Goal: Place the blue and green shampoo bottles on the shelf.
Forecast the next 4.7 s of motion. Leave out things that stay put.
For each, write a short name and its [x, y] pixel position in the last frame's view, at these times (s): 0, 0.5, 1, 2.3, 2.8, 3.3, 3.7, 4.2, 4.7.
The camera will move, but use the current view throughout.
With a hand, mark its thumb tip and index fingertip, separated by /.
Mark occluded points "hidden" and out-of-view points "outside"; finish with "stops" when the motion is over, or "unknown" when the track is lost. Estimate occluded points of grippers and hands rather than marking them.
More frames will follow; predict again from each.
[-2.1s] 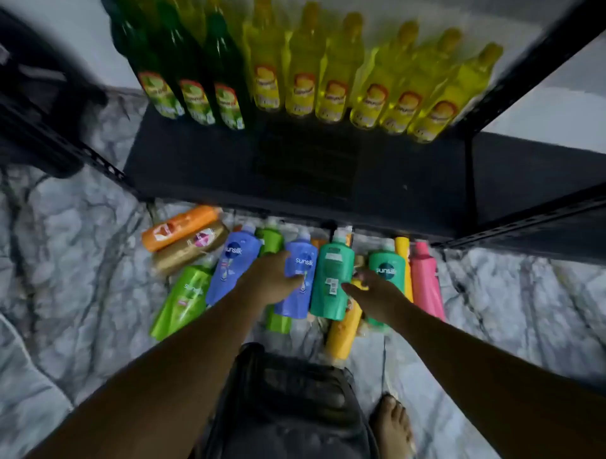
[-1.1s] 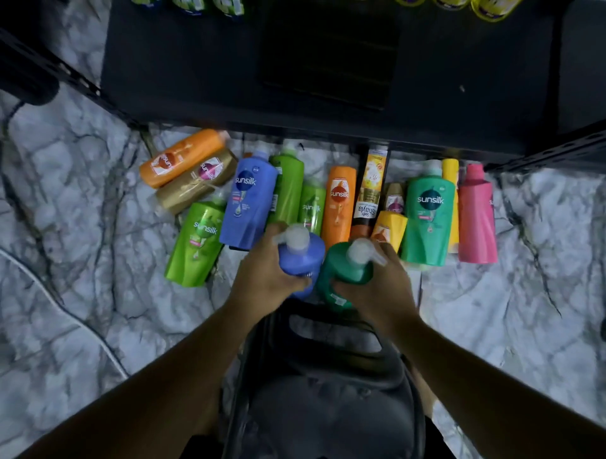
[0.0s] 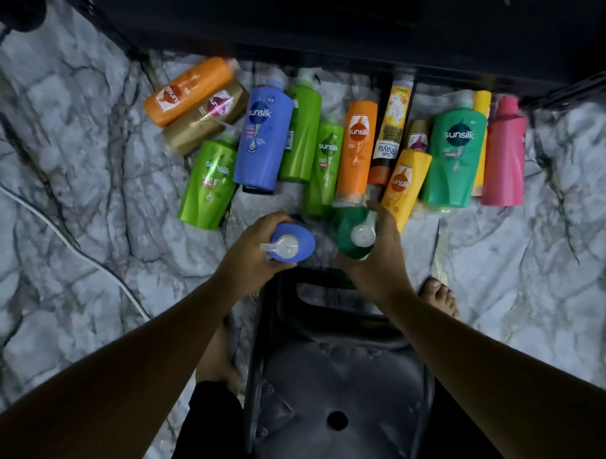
teal green Sunsilk pump bottle: [356, 233] [352, 227] [373, 253] hidden hidden hidden hidden hidden hidden
left hand: [293, 264]/[290, 222] [295, 266]/[289, 220] [308, 284]/[289, 226] unknown
right hand: [339, 254]/[370, 204] [347, 252]/[360, 201] [360, 281]/[373, 221] unknown

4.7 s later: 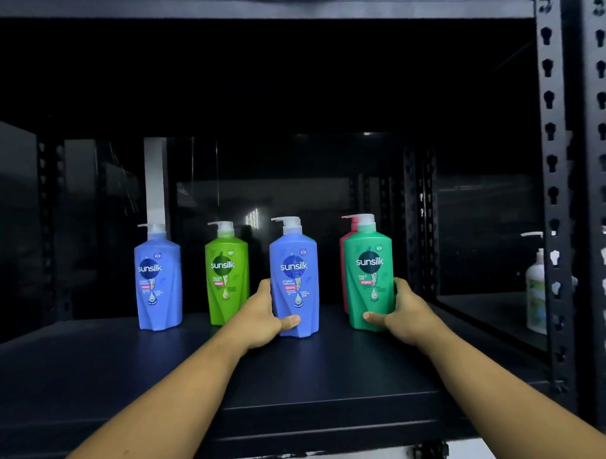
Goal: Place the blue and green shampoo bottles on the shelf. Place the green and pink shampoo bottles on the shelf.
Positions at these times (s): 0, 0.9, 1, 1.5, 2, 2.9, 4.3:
left hand: [296, 322]/[283, 286] [299, 335]/[284, 304] [299, 347]/[285, 316] outside/[262, 431] unknown
right hand: [363, 320]/[383, 285] [364, 323]/[385, 310] [364, 337]/[384, 320] outside/[298, 425] unknown

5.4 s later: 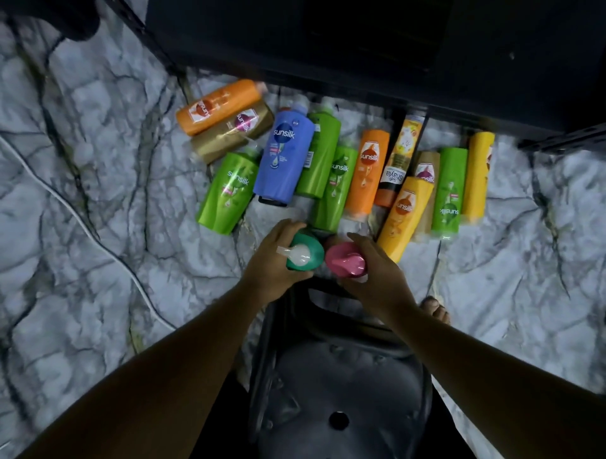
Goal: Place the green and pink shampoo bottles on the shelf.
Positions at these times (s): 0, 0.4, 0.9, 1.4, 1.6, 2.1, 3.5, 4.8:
right hand: [338, 281]/[347, 239] [352, 288]/[352, 244] unknown

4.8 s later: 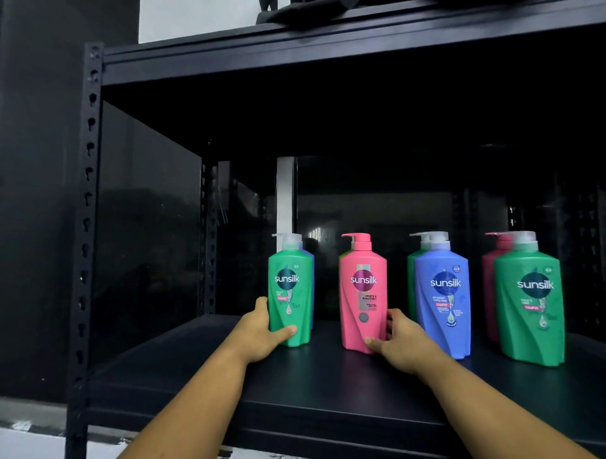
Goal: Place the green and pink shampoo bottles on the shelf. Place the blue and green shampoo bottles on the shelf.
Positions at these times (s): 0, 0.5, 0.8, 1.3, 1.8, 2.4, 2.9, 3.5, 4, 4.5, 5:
left hand: [294, 329]/[277, 305] [295, 330]/[281, 314] [294, 353]/[277, 340] [311, 417]/[306, 384] outside unknown
right hand: [364, 345]/[378, 321] [364, 342]/[374, 323] [364, 343]/[383, 336] [373, 437]/[362, 403] outside unknown

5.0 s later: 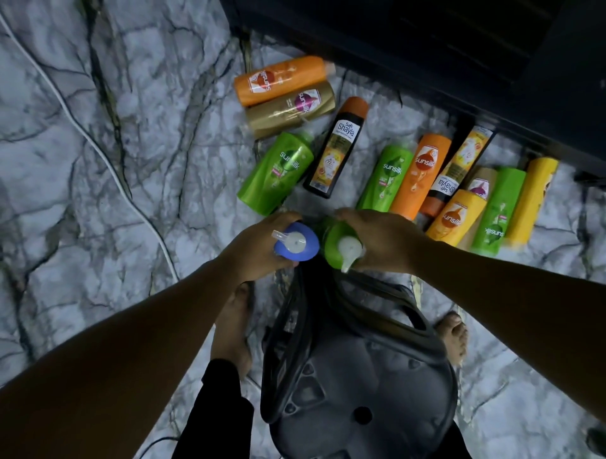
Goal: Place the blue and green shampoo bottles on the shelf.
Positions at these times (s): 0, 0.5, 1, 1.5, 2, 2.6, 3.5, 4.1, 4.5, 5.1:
lime green Sunsilk pump bottle: [341, 245] [338, 231] [472, 300] hidden hidden hidden hidden hidden hidden hidden
left hand: [293, 263]/[296, 215] [297, 268]/[284, 223] [319, 312]/[292, 217] unknown
right hand: [348, 265]/[338, 213] [343, 255]/[339, 208] [429, 343]/[488, 239] unknown

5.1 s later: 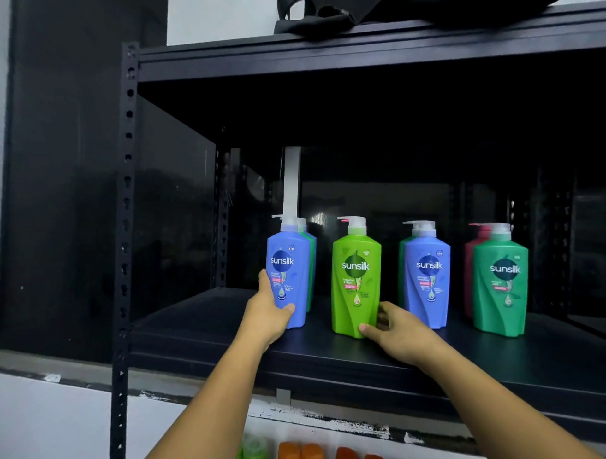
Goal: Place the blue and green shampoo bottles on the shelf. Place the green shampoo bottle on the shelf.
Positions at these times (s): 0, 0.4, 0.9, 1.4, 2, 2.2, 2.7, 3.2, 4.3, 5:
left hand: [290, 306]/[268, 269] [289, 304]/[260, 273] [288, 304]/[260, 275] [289, 303]/[260, 274] [304, 336]/[285, 347] [321, 370]/[312, 345] outside unknown
right hand: [359, 331]/[365, 314] [359, 326]/[367, 313] [360, 324]/[373, 323] [358, 323]/[371, 322] [363, 340]/[379, 354] [353, 378]/[349, 350] outside unknown

